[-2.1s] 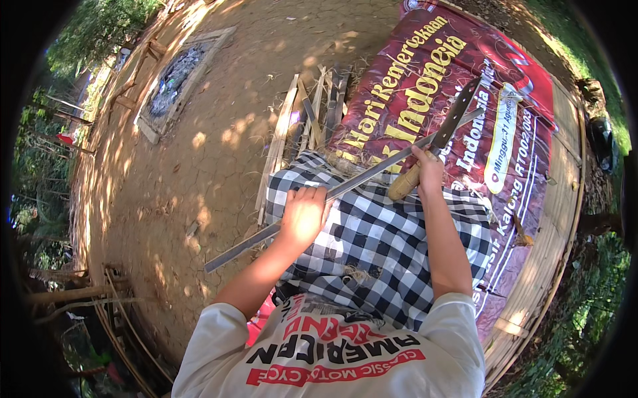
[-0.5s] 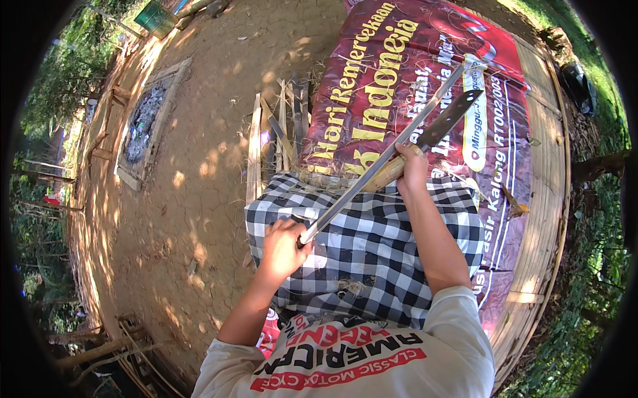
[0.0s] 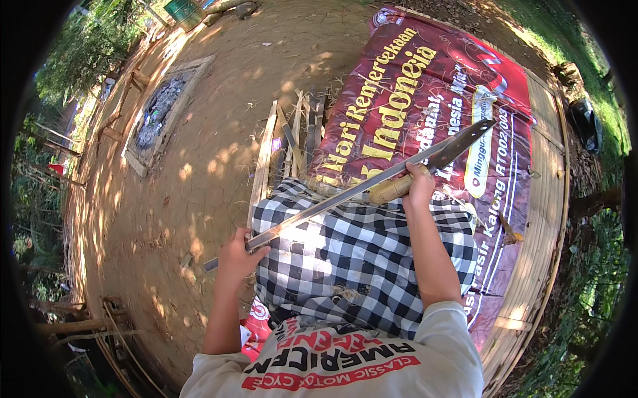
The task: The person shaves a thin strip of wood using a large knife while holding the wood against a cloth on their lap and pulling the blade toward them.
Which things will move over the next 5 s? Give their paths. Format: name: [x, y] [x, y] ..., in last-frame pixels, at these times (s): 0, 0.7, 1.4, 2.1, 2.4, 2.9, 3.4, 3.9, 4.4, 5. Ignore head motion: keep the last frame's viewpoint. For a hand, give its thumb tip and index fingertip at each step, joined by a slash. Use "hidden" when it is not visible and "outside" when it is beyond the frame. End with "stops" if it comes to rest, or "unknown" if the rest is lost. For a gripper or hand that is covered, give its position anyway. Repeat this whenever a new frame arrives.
large knife with wooden handle: [439, 159] [443, 163] [304, 236] [320, 241] [331, 241] [294, 245] [301, 249] [341, 202] [325, 217] [340, 174]
thin wood strip: [344, 197] [363, 200] [336, 186] [341, 182] [357, 174] [342, 164] [347, 163] [342, 170] [349, 160] [353, 161]
left hand: [267, 248]/[250, 237] [274, 268]/[265, 275] [280, 269]/[275, 271] [284, 267]/[282, 270] [288, 266]/[285, 273] [289, 264]/[285, 269] [289, 264]/[286, 269] [284, 269]/[282, 273] [287, 265]/[283, 272] [283, 269]/[278, 275]
right hand: [407, 164]/[412, 162] [422, 162]/[426, 162] [345, 243]/[345, 235] [357, 243]/[354, 232] [367, 240]/[365, 232] [332, 253]/[332, 247] [337, 251]/[337, 245] [368, 223]/[370, 218] [357, 234]/[359, 228] [363, 213]/[372, 205]

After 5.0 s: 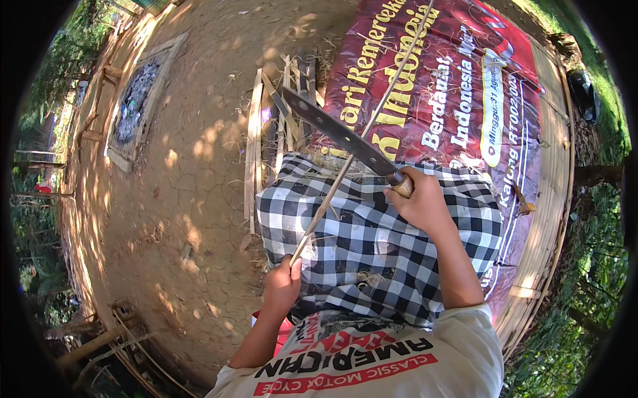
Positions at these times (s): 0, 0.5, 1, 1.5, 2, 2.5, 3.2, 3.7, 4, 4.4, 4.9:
large knife with wooden handle: [359, 148] [353, 187] [392, 154] [381, 177] [381, 182] [374, 187] [363, 195] [361, 198] [351, 187] [353, 185] [322, 212]
thin wood strip: [367, 129] [376, 133] [374, 152] [380, 138] [380, 143] [377, 140] [371, 143] [374, 138] [375, 139] [382, 135] [372, 146]
left hand: [299, 260]/[294, 266] [294, 259]/[287, 265] [295, 258]/[288, 264] [293, 257]/[284, 265] [293, 257]/[285, 263] [292, 256]/[285, 262] [293, 255]/[286, 258] [292, 255]/[286, 256] [286, 251]/[281, 264] [280, 243]/[271, 264] [273, 237]/[264, 261]
right hand: [389, 192]/[397, 183] [378, 232]/[383, 223] [399, 213]/[403, 208] [394, 223]/[398, 217] [398, 232]/[399, 226] [384, 237]/[384, 229] [377, 248]/[376, 239] [376, 243]/[379, 229] [378, 238]/[383, 224] [381, 237]/[392, 213] [353, 236]/[354, 214]

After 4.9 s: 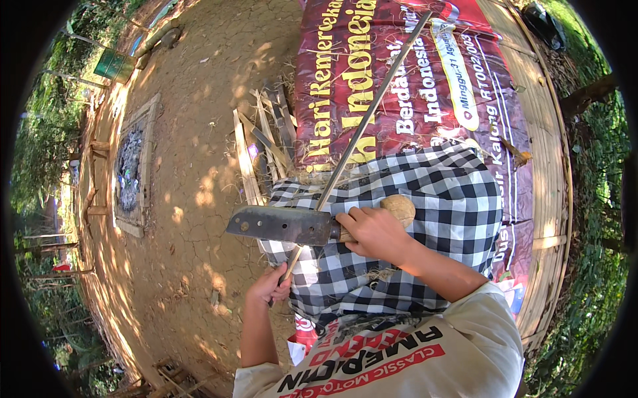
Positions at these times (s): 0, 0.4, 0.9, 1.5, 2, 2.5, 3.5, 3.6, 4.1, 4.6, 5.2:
large knife with wooden handle: [315, 227] [307, 225] [378, 118] [309, 202] [405, 88] [378, 93] [338, 145] [339, 146] [361, 108] [326, 171] [334, 138]
thin wood strip: [349, 151] [329, 150] [323, 142] [320, 147] [314, 141] [327, 145] [315, 134] [319, 138] [333, 137] [333, 133] [334, 127]
left hand: [282, 262]/[280, 285] [287, 269]/[285, 291] [287, 272]/[286, 295] [284, 274]/[282, 295] [283, 275]/[282, 297] [296, 281]/[289, 292] [294, 279]/[293, 300] [295, 278]/[293, 299] [293, 274]/[294, 295] [290, 273]/[287, 301] [290, 270]/[286, 297]
right hand: [351, 240]/[345, 220] [346, 224]/[347, 209] [406, 149]/[413, 141] [350, 192]/[348, 181] [415, 122]/[422, 122] [395, 128]/[402, 125] [371, 158]/[371, 149] [372, 156]/[374, 148] [389, 128]/[393, 122] [362, 164]/[360, 154] [372, 146]/[375, 136]

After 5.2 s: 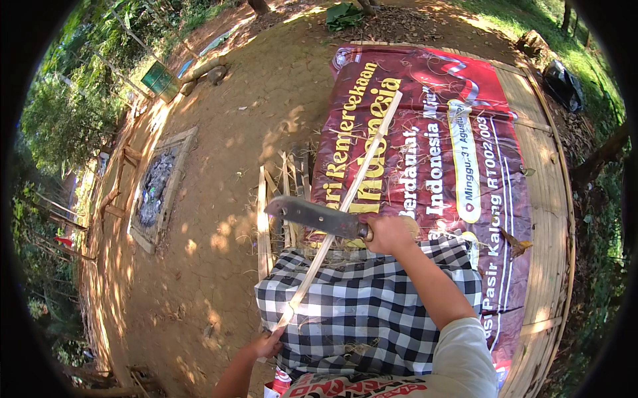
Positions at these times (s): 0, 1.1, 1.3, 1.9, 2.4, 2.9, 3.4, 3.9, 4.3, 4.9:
large knife with wooden handle: [339, 223] [376, 192] [375, 192] [371, 192] [397, 183] [441, 172] [444, 179] [449, 191] [418, 180] [352, 223]
thin wood strip: [344, 209] [339, 209] [338, 213] [339, 201] [342, 208] [346, 195] [308, 234] [313, 197] [331, 191] [339, 228]
left hand: [280, 327]/[271, 348] [272, 326]/[265, 345] [273, 324]/[267, 345] [273, 324]/[269, 345] [274, 321]/[267, 342] [281, 317]/[275, 337] [281, 322]/[288, 333] [303, 290]/[324, 304] [319, 289]/[330, 302] [280, 339]/[281, 343]
right hand: [372, 235]/[377, 225] [396, 212]/[401, 207] [394, 214]/[399, 210] [399, 208]/[405, 203] [407, 205]/[413, 204] [422, 190]/[421, 194] [428, 195]/[427, 198] [431, 205]/[430, 207] [407, 223]/[409, 215] [376, 262]/[373, 252]

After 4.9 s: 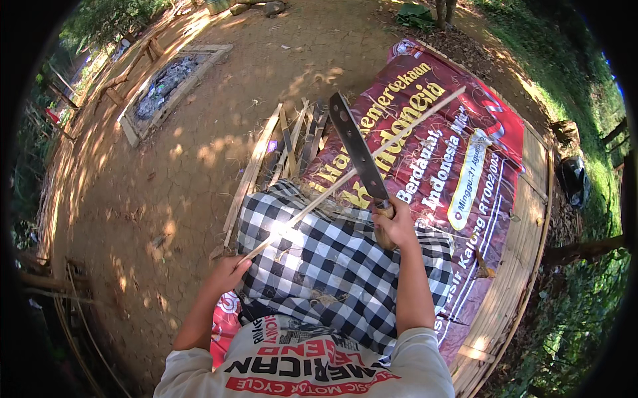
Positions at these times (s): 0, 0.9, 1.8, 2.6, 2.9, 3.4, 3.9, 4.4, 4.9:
large knife with wooden handle: [368, 173] [393, 204] [380, 217] [365, 226] [349, 230] [360, 225] [364, 223] [345, 234] [311, 249]
thin wood strip: [349, 176] [377, 216] [376, 215] [375, 206] [370, 213] [384, 206] [390, 200] [374, 202] [371, 192]
left hand: [249, 262]/[245, 269] [251, 268]/[237, 276] [248, 269]/[237, 276] [246, 266]/[234, 275] [245, 266]/[234, 274] [247, 267]/[237, 274] stops
right hand: [375, 216]/[375, 206] [378, 245]/[382, 242] [361, 260]/[366, 254] [350, 271]/[353, 264] [351, 274]/[353, 268] [356, 269]/[358, 264] [349, 270]/[350, 264] [336, 278]/[338, 274] [322, 287]/[322, 283]

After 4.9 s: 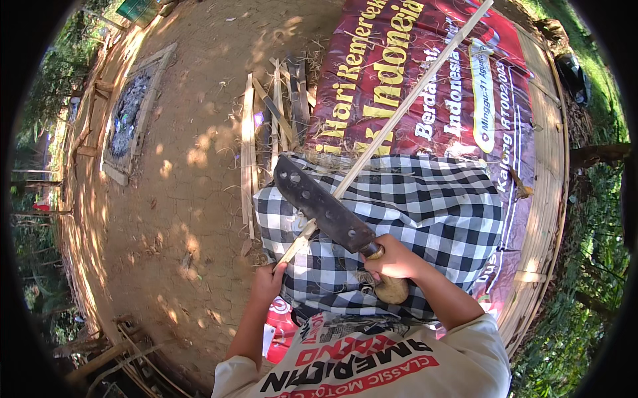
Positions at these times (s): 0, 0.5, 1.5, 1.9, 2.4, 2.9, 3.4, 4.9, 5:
large knife with wooden handle: [343, 226] [344, 225] [345, 230] [357, 200] [349, 217] [358, 204] [344, 227] [411, 181] [373, 189]
thin wood strip: [384, 134] [367, 132] [363, 142] [355, 142] [357, 144] [358, 146] [367, 145] [433, 111] [432, 127]
left hand: [285, 263]/[279, 273] [283, 262]/[279, 274] [284, 260]/[277, 274] [285, 259]/[278, 274] [284, 261]/[278, 273] [285, 261]/[280, 273] [286, 262]/[280, 272] [364, 192]/[354, 198] [369, 199]/[361, 202]
right hand: [369, 264]/[368, 260] [369, 263]/[368, 261] [371, 269]/[365, 264] [372, 253]/[367, 244] [374, 259]/[372, 253] [376, 252]/[373, 245] [369, 266]/[366, 262] [401, 250]/[392, 225] [383, 253]/[372, 229]

